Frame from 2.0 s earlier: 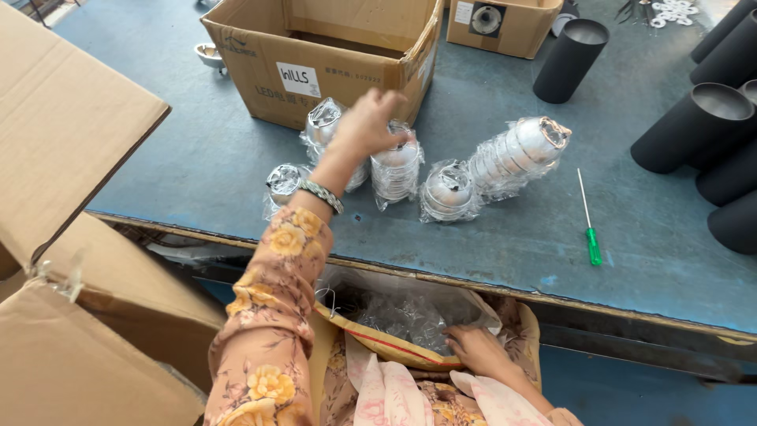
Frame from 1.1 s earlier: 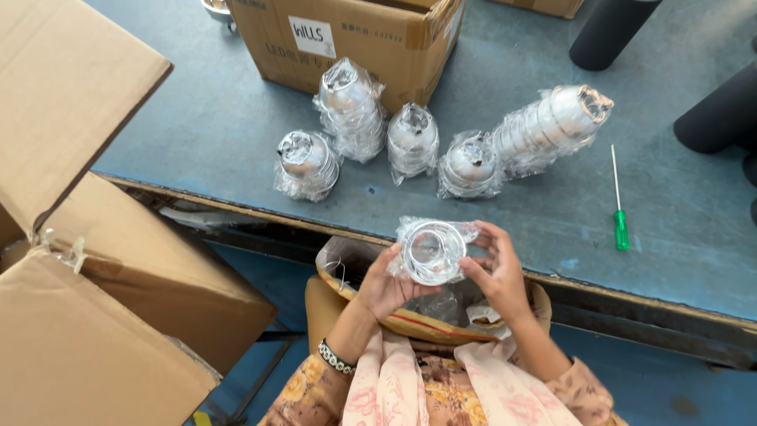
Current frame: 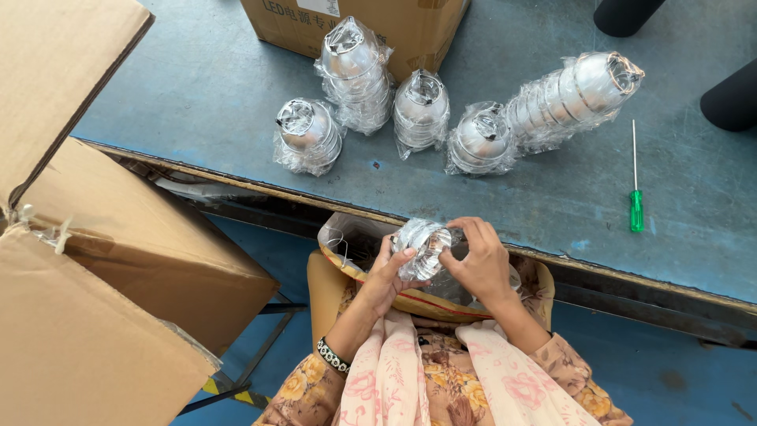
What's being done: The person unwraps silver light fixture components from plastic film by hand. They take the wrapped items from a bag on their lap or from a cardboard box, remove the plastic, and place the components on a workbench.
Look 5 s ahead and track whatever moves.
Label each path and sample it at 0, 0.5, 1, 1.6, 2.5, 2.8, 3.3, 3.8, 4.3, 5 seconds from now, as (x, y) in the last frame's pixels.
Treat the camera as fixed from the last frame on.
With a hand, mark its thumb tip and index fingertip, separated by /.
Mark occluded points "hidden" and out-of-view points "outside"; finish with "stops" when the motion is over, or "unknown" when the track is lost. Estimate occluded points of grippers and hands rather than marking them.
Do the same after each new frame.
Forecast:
silver reflector cup: (428, 251) (437, 235) (455, 246) (452, 228) (439, 255) (437, 251) (439, 255) (429, 254) (427, 253) (441, 254)
silver reflector cup: (413, 243) (422, 226) (414, 229) (395, 179) stops
clear plastic wrapper: hidden hidden (449, 258) (452, 223) (440, 260) (438, 257) (438, 250) (429, 250) (430, 247) (416, 250)
clear plastic wrapper: hidden hidden (414, 225) (395, 174) stops
left hand: (410, 250)/(409, 235) (415, 231)/(417, 217) (395, 222)/(407, 219) (424, 207)/(397, 162) (426, 238)/(421, 230) (423, 237)/(419, 229) (423, 240)/(418, 236) (412, 237)/(410, 231) (406, 235)/(406, 229) (397, 235)/(404, 233)
right hand: (444, 248)/(452, 226) (458, 237)/(476, 214) (483, 229)/(487, 227) (479, 232)/(486, 224) (461, 252)/(466, 245) (448, 252)/(465, 236) (437, 248)/(462, 231) (448, 245)/(456, 238) (453, 241)/(458, 237) (455, 246)/(456, 235)

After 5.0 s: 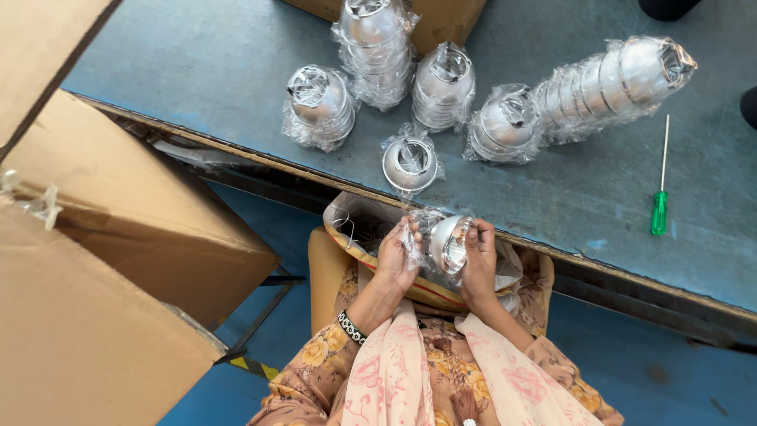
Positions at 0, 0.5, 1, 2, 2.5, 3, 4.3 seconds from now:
silver reflector cup: (450, 244) (461, 280) (450, 294) outside hidden hidden hidden
silver reflector cup: (410, 162) (410, 162) (410, 162) (410, 162) (410, 162) (457, 149) (437, 257)
clear plastic wrapper: (421, 237) (417, 244) (404, 240) (417, 248) (417, 248) (417, 248) hidden
clear plastic wrapper: (410, 157) (410, 157) (410, 157) (410, 157) (410, 157) (457, 148) (437, 257)
left hand: (402, 219)/(410, 218) (391, 217)/(400, 220) (372, 232)/(376, 226) (398, 268)/(388, 261) (399, 275)/(390, 255) (404, 264)/(392, 234) (437, 255)/(415, 239)
right hand: (463, 236)/(465, 224) (489, 231)/(437, 228) (470, 275)/(432, 264) outside (375, 174)/(381, 118) (480, 152)/(468, 122) (470, 239)/(437, 243)

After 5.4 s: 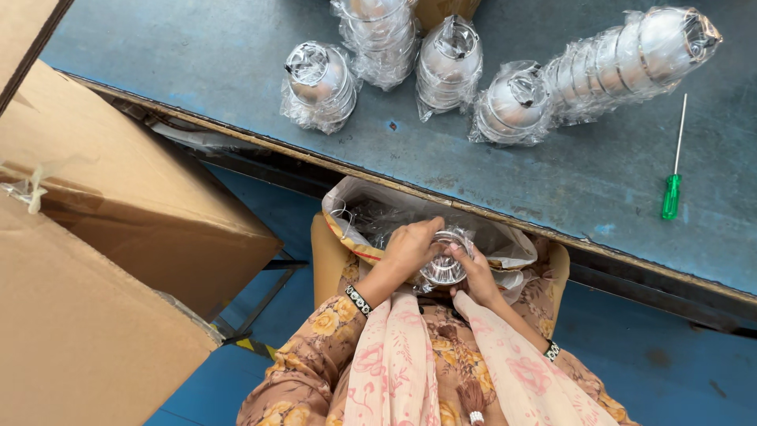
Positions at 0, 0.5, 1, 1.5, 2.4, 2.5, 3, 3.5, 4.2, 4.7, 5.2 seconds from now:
silver reflector cup: (445, 257) (439, 255) (436, 256) (437, 257) (445, 246) (458, 233) (464, 29) hidden hidden hidden hidden
silver reflector cup: (517, 97) (517, 97) (517, 97) (517, 97) (517, 97) (517, 97) (517, 97) (517, 97) (544, 101) (552, 170) (544, 211)
silver reflector cup: hidden hidden hidden hidden hidden hidden hidden hidden hidden (486, 174) (495, 151)
silver reflector cup: hidden hidden hidden hidden hidden hidden hidden hidden hidden (450, 148) (461, 134)
clear plastic wrapper: (445, 253) (440, 252) (436, 255) (431, 244) (418, 234) (416, 231) (428, 241) (439, 239) (439, 239) hidden hidden
clear plastic wrapper: hidden hidden hidden hidden hidden hidden hidden hidden (555, 96) (558, 179) (558, 214)
left hand: (443, 245)/(437, 230) (439, 241)/(429, 230) (434, 246)/(426, 230) (411, 223)/(417, 223) (400, 222)/(404, 215) (387, 222)/(391, 214) (427, 258)/(419, 236) (421, 264)/(413, 256) (427, 238)/(418, 217) (488, 215)/(473, 144) (490, 190)/(496, 125)
right hand: (455, 245)/(447, 242) (441, 259)/(441, 246) (441, 256)/(442, 241) (444, 251)/(440, 240) (464, 250)/(462, 247) (474, 251)/(473, 248) (487, 73)/(498, 65) (493, 8)/outside (522, 133)/(565, 98) (539, 190)/(561, 172) (549, 214)/(544, 188)

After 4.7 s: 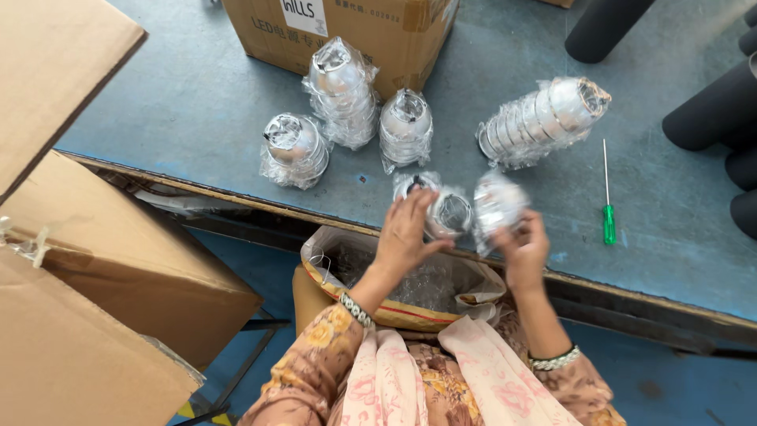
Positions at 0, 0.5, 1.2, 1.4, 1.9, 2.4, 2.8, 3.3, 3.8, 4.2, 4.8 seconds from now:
silver reflector cup: (499, 206) (500, 241) (452, 283) (442, 301) (430, 301) (408, 278) (421, 285) (447, 238) hidden hidden hidden
silver reflector cup: (448, 213) (454, 193) (441, 194) stops
clear plastic wrapper: (497, 211) (503, 240) (454, 281) (440, 296) (428, 284) (397, 282) (402, 292) (389, 263) (396, 276) (396, 276) hidden
left hand: (454, 248)/(434, 188) (454, 227)/(450, 172) (419, 258)/(440, 259) (411, 284)/(425, 276) (417, 296)/(423, 275) (417, 290)/(405, 262) (405, 284)/(410, 263) (378, 274)/(379, 252) (385, 277)/(358, 253) (383, 262)/(352, 237) (393, 301)/(386, 274)
right hand: (494, 223)/(511, 208) (507, 244)/(500, 222) (487, 264)/(448, 261) (466, 269)/(441, 269) (450, 278)/(458, 275) (412, 328)/(410, 311) (445, 269)/(428, 263) (483, 217)/(461, 209) unknown

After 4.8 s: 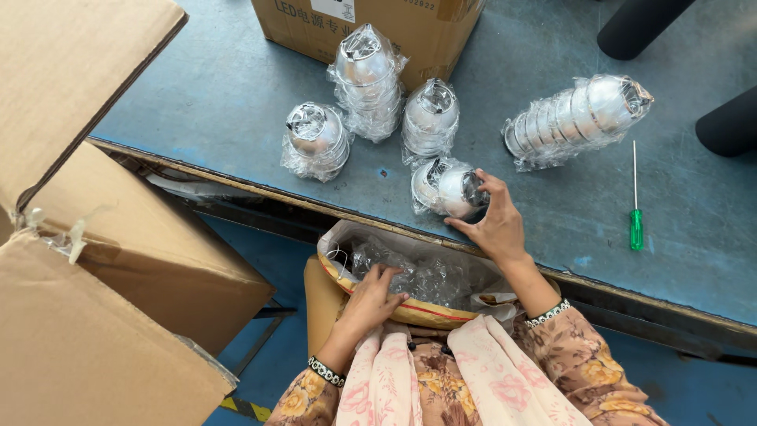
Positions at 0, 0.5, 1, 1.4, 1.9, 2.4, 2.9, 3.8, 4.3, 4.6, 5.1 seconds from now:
silver reflector cup: (462, 192) (461, 193) (478, 187) (447, 272) (452, 297) (448, 298) (455, 290) (462, 267) (447, 256) (441, 256) (409, 232)
clear plastic wrapper: (462, 192) (461, 193) (478, 187) (445, 274) (452, 299) (448, 299) (453, 290) (479, 284) (453, 268) (456, 268) (424, 277)
left hand: (407, 296)/(400, 269) (419, 291)/(412, 267) (394, 272)/(392, 271) (416, 296)/(420, 233) (436, 303)/(443, 284) (432, 300)/(446, 280) (434, 296)/(435, 266) (427, 259)/(426, 233) (420, 249)/(426, 236) (412, 245)/(420, 234) (378, 221)/(396, 226)
right hand: (446, 219)/(481, 182) (453, 215)/(475, 192) (468, 218)/(497, 198) (457, 295)/(470, 267) (473, 296)/(463, 285) (473, 291)/(452, 282) (472, 279)/(457, 276) (480, 261)/(462, 252) (480, 257)/(474, 244) (479, 265)/(481, 251) (457, 290)/(457, 284)

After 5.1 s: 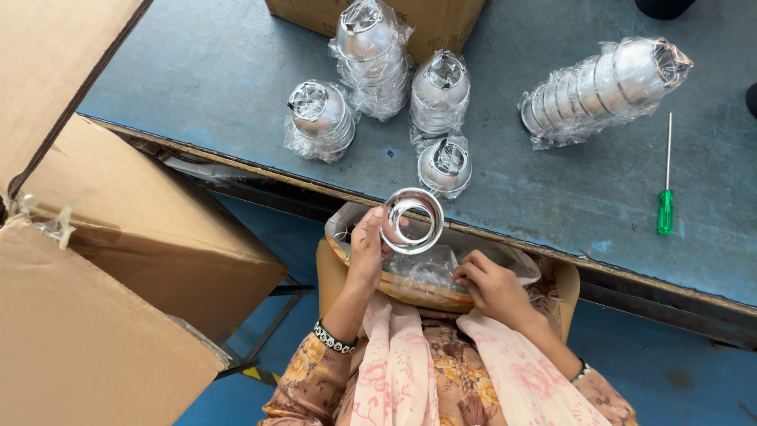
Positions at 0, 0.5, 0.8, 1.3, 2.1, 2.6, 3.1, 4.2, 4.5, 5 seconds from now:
silver reflector cup: (412, 221) (413, 205) (399, 73) outside hidden hidden hidden hidden hidden hidden
silver reflector cup: (445, 167) (445, 167) (445, 167) (445, 167) (450, 184) (459, 236) (454, 245) (451, 247) (449, 236) (440, 235)
clear plastic wrapper: (428, 267) (412, 261) (416, 256) (416, 256) hidden hidden hidden hidden hidden hidden
left hand: (380, 210)/(399, 214) (380, 199)/(387, 186) (358, 83)/(360, 61) outside (448, 203)/(441, 164) (457, 252)/(453, 221) (446, 251)/(446, 231) (448, 236)/(439, 227) (442, 233)/(434, 218) (448, 229)/(428, 212)
right hand: (464, 281)/(463, 275) (438, 277)/(431, 271) (444, 287)/(441, 275) (440, 287)/(444, 273) (456, 238)/(481, 197) (471, 228)/(469, 218) (453, 243)/(455, 232) (460, 254)/(454, 233) (442, 245)/(460, 217) (455, 248)/(454, 220)

